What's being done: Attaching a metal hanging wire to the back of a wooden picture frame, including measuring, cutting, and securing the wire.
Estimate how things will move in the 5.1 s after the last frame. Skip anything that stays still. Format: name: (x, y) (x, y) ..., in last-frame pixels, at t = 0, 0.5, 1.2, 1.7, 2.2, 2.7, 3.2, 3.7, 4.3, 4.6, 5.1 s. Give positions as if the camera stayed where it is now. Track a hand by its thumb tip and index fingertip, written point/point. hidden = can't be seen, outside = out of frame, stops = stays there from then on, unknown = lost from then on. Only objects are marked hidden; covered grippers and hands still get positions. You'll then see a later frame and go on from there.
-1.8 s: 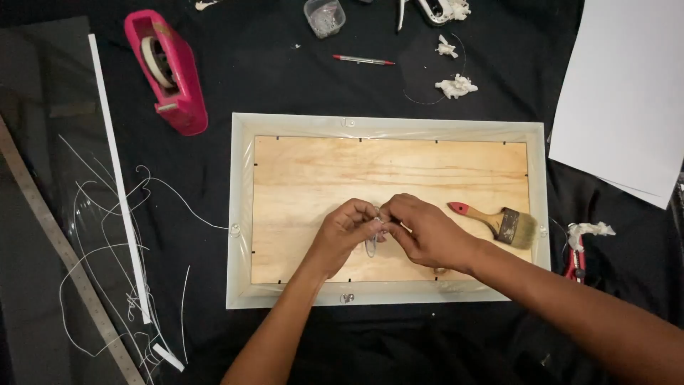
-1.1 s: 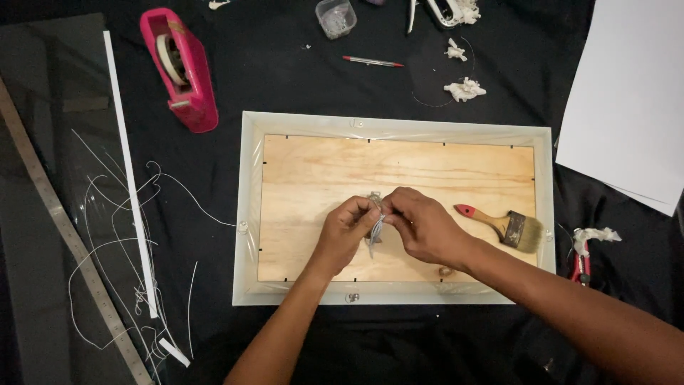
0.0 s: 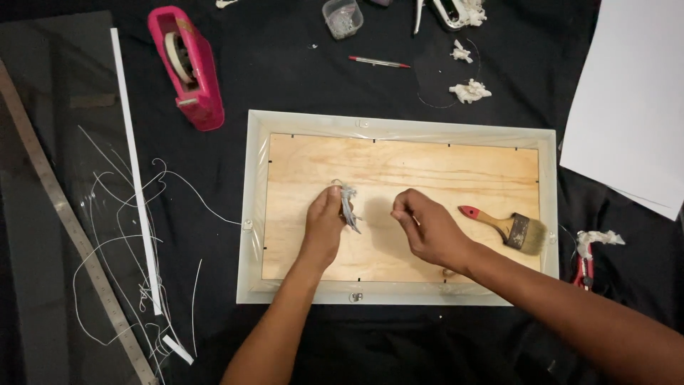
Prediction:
grey hanging wire: (348, 205) (371, 211) (371, 213) (346, 194) (384, 196) (413, 185) (482, 185) (474, 189) (443, 201) (443, 185) (470, 193)
left hand: (333, 187)/(351, 196) (364, 197)/(375, 207) (365, 201)/(365, 199) (330, 182)/(328, 171) (362, 205)/(366, 192) (279, 167)/(287, 167) (217, 160)/(238, 185) (267, 172)/(279, 161) (295, 196)/(300, 206) (175, 201)/(184, 215) (344, 193)/(348, 179)
right hand: (398, 214)/(398, 213) (381, 205)/(379, 205) (382, 206)/(379, 208) (404, 209)/(407, 212) (403, 191)/(399, 194) (540, 151)/(534, 165) unknown

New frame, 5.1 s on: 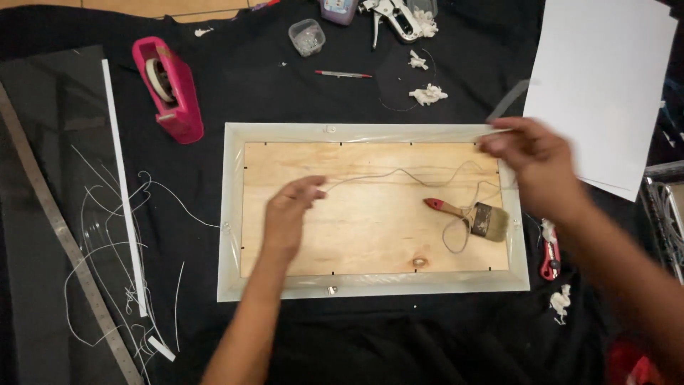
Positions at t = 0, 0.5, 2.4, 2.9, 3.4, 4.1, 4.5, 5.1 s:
grey hanging wire: (422, 180) (402, 167) (380, 199) (383, 198) (388, 188) (361, 194) (360, 195) (361, 204)
left hand: (310, 190)/(315, 177) (345, 205)/(337, 191) (191, 177)/(172, 175) (205, 176)/(177, 172) (237, 169)/(208, 158) (352, 213)/(313, 166) (310, 199)/(278, 164) (356, 210)/(356, 206)
right hand: (492, 151)/(493, 126) (371, 226)/(362, 220) unknown

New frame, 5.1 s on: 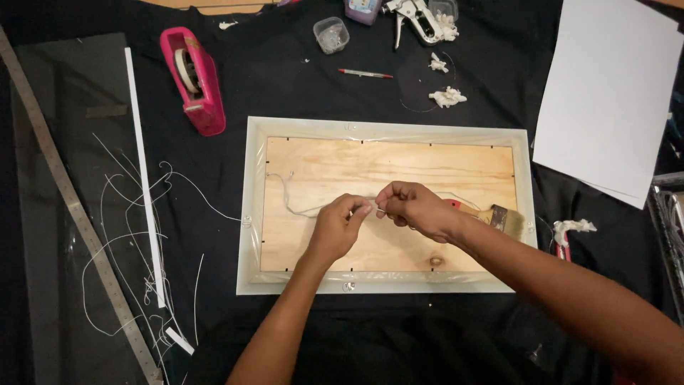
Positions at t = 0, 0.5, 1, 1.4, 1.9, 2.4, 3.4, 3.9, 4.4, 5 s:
grey hanging wire: (375, 205) (369, 208) (376, 205) (386, 205) (391, 206) (390, 202) (367, 208) stops
left hand: (370, 211)/(370, 207) (363, 212)/(364, 210) (354, 171)/(322, 138) (359, 169)/(334, 137) (362, 163)/(346, 134) (364, 183)/(344, 154) (243, 242)/(242, 246) (245, 232)/(243, 236) (249, 237)/(247, 240) (240, 227)/(237, 218)
right hand: (381, 206)/(378, 202) (377, 216)/(374, 218) (399, 201)/(400, 201) (406, 202)/(406, 204) (407, 203)/(406, 205) (407, 202)/(406, 203) (270, 225)/(267, 221) (261, 224)/(255, 221) (257, 227)/(254, 223) (259, 223)/(253, 216)

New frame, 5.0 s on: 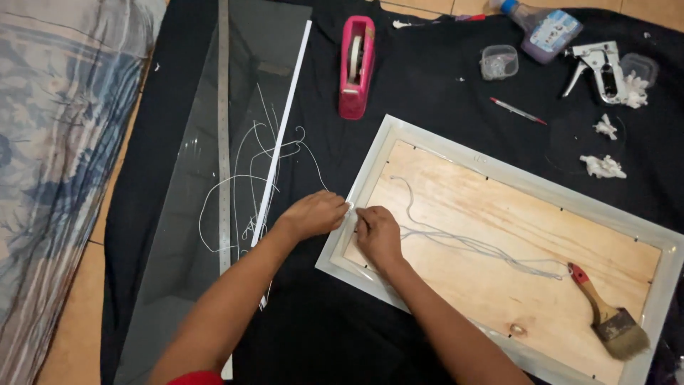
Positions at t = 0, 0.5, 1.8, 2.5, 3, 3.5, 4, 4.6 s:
left hand: (341, 216)/(342, 208) (341, 205)/(336, 195) (307, 176)/(312, 186) (327, 188)/(323, 199) (338, 214)/(337, 211) (289, 175)/(306, 190) (295, 171)/(307, 178) (315, 173)/(321, 182)

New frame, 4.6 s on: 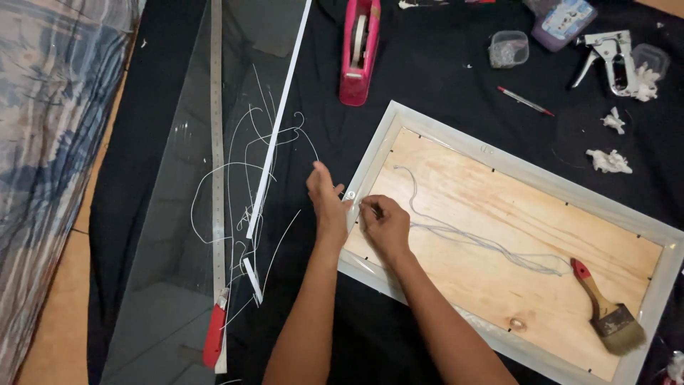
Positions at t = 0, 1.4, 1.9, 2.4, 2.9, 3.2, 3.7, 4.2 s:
grey hanging wire: (476, 240) (510, 252) (512, 259) (512, 259) (512, 259) (501, 257) stops
paintbrush with red-tipped handle: (603, 306) (603, 306) (620, 314) (663, 281) stops
left hand: (319, 161)/(324, 170) (352, 219)/(338, 218) (350, 216)/(340, 218) (357, 216)/(351, 213) (351, 209)/(355, 201) (361, 207)/(357, 205) (371, 226)/(358, 210) (373, 221)/(366, 219)
right hand: (365, 207)/(363, 202) (502, 327)/(488, 313) (616, 339)/(657, 315) (598, 268)/(596, 269) (416, 242)/(410, 232) (385, 232)/(387, 213) (384, 229)/(387, 212) (387, 224)/(393, 209)

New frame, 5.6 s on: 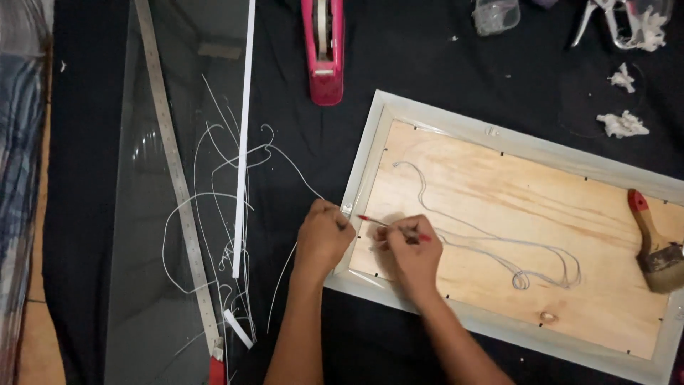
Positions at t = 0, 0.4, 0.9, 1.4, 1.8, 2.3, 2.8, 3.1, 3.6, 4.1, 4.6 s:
thin red and silver pen: (393, 228) (378, 254) (374, 247) (372, 248) (405, 240) (390, 201) (383, 201) (384, 202) (386, 218) (455, 162) (463, 158)
right hand: (392, 232)/(395, 232) (371, 258)/(373, 251) (368, 248)/(370, 240) (368, 252)/(368, 240) (402, 240)/(401, 235) (392, 202)/(389, 200) (388, 199)/(382, 198) (386, 202)/(382, 201) (389, 224)/(382, 217) (431, 193)/(433, 175) (394, 218)/(392, 214)

